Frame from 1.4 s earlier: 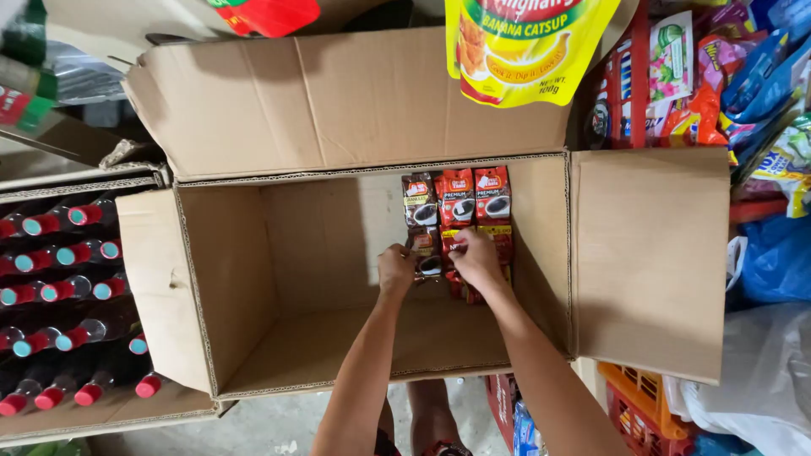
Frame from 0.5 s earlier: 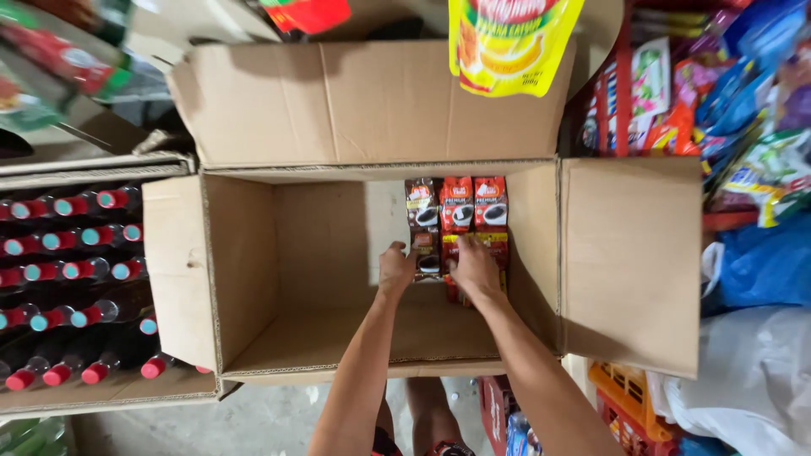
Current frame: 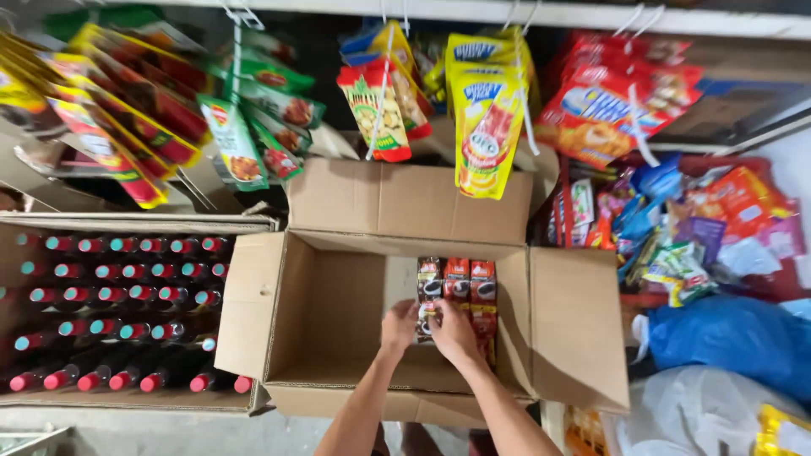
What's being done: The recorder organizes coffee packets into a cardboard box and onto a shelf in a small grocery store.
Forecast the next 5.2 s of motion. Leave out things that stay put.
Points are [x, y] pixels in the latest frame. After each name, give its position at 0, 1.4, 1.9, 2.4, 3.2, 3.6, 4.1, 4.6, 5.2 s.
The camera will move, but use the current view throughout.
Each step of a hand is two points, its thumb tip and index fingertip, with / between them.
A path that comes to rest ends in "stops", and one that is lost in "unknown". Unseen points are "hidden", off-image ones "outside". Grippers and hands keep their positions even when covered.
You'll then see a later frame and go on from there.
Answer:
brown Great Taste coffee packet bunch: hidden outside outside outside hidden outside [519, 165] [460, 272] [443, 340]
left hand: [417, 305]/[412, 300] outside outside outside unknown
right hand: [430, 317]/[436, 303] outside outside outside unknown

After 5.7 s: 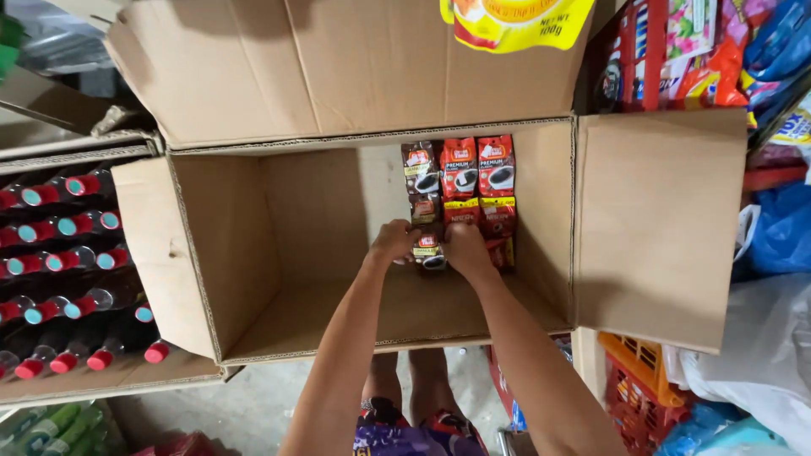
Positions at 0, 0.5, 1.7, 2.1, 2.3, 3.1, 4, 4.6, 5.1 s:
brown Great Taste coffee packet bunch: [430, 248] [429, 253] [429, 248] [408, 253] stops
left hand: [421, 233]/[415, 238] [423, 227]/[401, 218] [423, 223]/[398, 211] [411, 214]/[392, 211] [388, 206]/[394, 202] outside unknown
right hand: [443, 248]/[448, 242] [439, 249]/[449, 239] [450, 222]/[460, 228] [448, 223]/[455, 227] [442, 204]/[428, 220] [53, 63]/[10, 143] unknown

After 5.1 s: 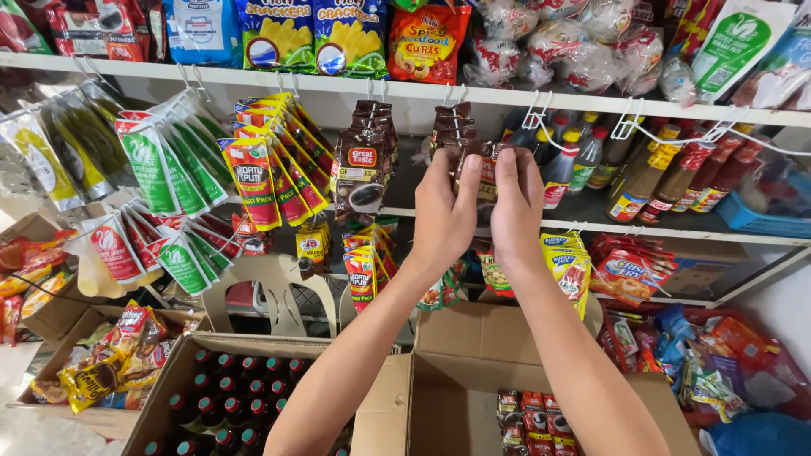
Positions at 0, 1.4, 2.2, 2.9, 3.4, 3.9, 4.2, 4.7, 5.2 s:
brown Great Taste coffee packet bunch: [484, 180] [552, 308] [527, 386] [505, 424] [497, 415] [496, 416] [497, 415] [509, 412] [509, 412]
left hand: [475, 157]/[470, 158] [529, 320]/[529, 308] [515, 393]/[509, 396] [496, 434]/[487, 431] [486, 425]/[480, 423] [486, 426]/[482, 422] [485, 432]/[479, 416] [488, 423]/[485, 417] [464, 378]/[465, 364]
right hand: [510, 151]/[496, 154] [589, 288]/[570, 280] [537, 397]/[539, 393] [517, 439]/[518, 432] [521, 439]/[515, 428] outside/[509, 437] [518, 453]/[511, 439] [503, 441]/[501, 431] [508, 370]/[492, 364]

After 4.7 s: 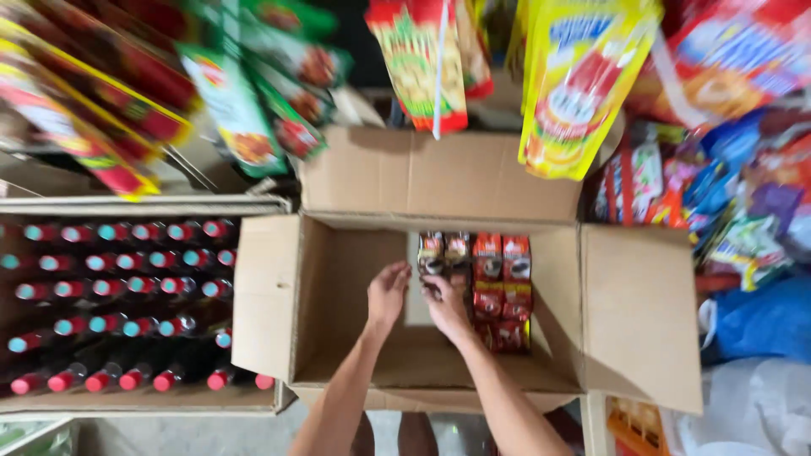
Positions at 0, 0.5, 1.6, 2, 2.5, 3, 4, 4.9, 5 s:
left hand: [405, 273]/[405, 264] [318, 251]/[330, 223] unknown
right hand: [424, 290]/[424, 278] [401, 231]/[379, 221] unknown

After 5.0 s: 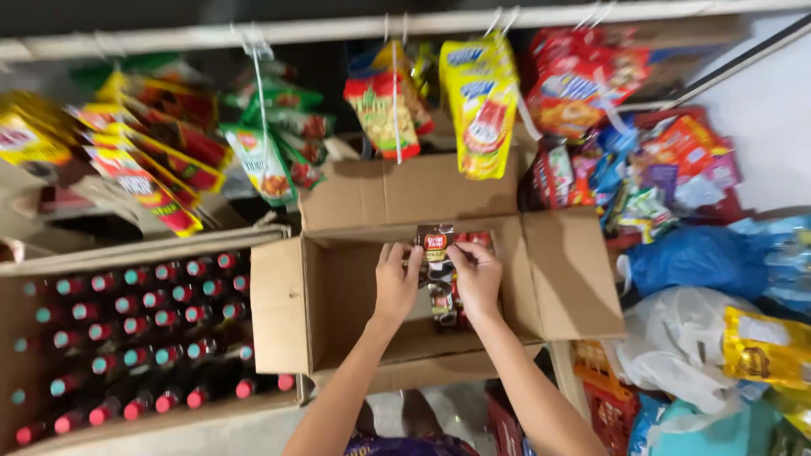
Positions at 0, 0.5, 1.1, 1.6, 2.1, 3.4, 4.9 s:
brown Great Taste coffee packet bunch: [436, 253] [423, 268] [416, 277] [417, 275] [416, 278] [408, 294] [408, 294]
left hand: [417, 247]/[412, 254] [413, 269]/[408, 272] [407, 282]/[402, 283] [409, 284]/[403, 283] [402, 293]/[407, 271] [410, 283]/[401, 262] outside
right hand: [449, 248]/[452, 245] [441, 271]/[436, 263] [454, 275]/[444, 265] [436, 285]/[426, 275] [438, 290]/[423, 279] [421, 279]/[417, 267] outside

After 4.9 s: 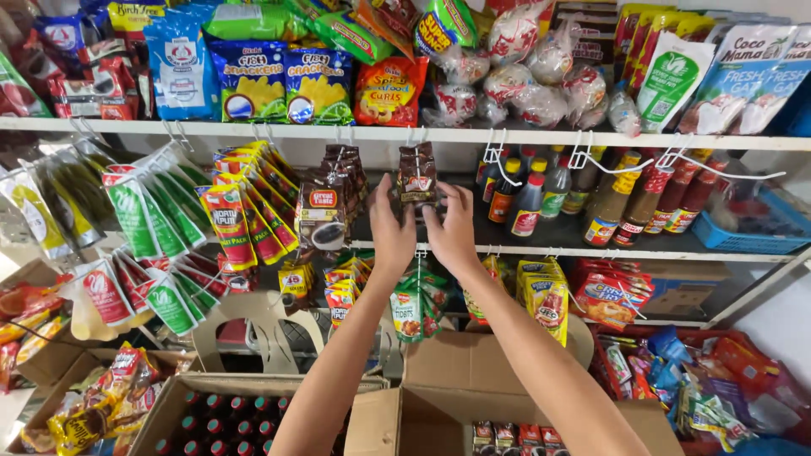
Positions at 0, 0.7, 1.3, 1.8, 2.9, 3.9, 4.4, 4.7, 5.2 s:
brown Great Taste coffee packet bunch: [418, 190] [417, 195] [420, 193] [442, 200] [514, 370] outside outside outside outside
left hand: [408, 209]/[383, 175] [414, 193]/[396, 168] [419, 188]/[397, 158] [438, 190]/[413, 162] [510, 363]/[495, 342] outside outside outside outside
right hand: [426, 209]/[438, 184] [435, 201]/[441, 180] [442, 203]/[444, 177] [465, 208]/[467, 179] [524, 373]/[520, 364] outside outside stops

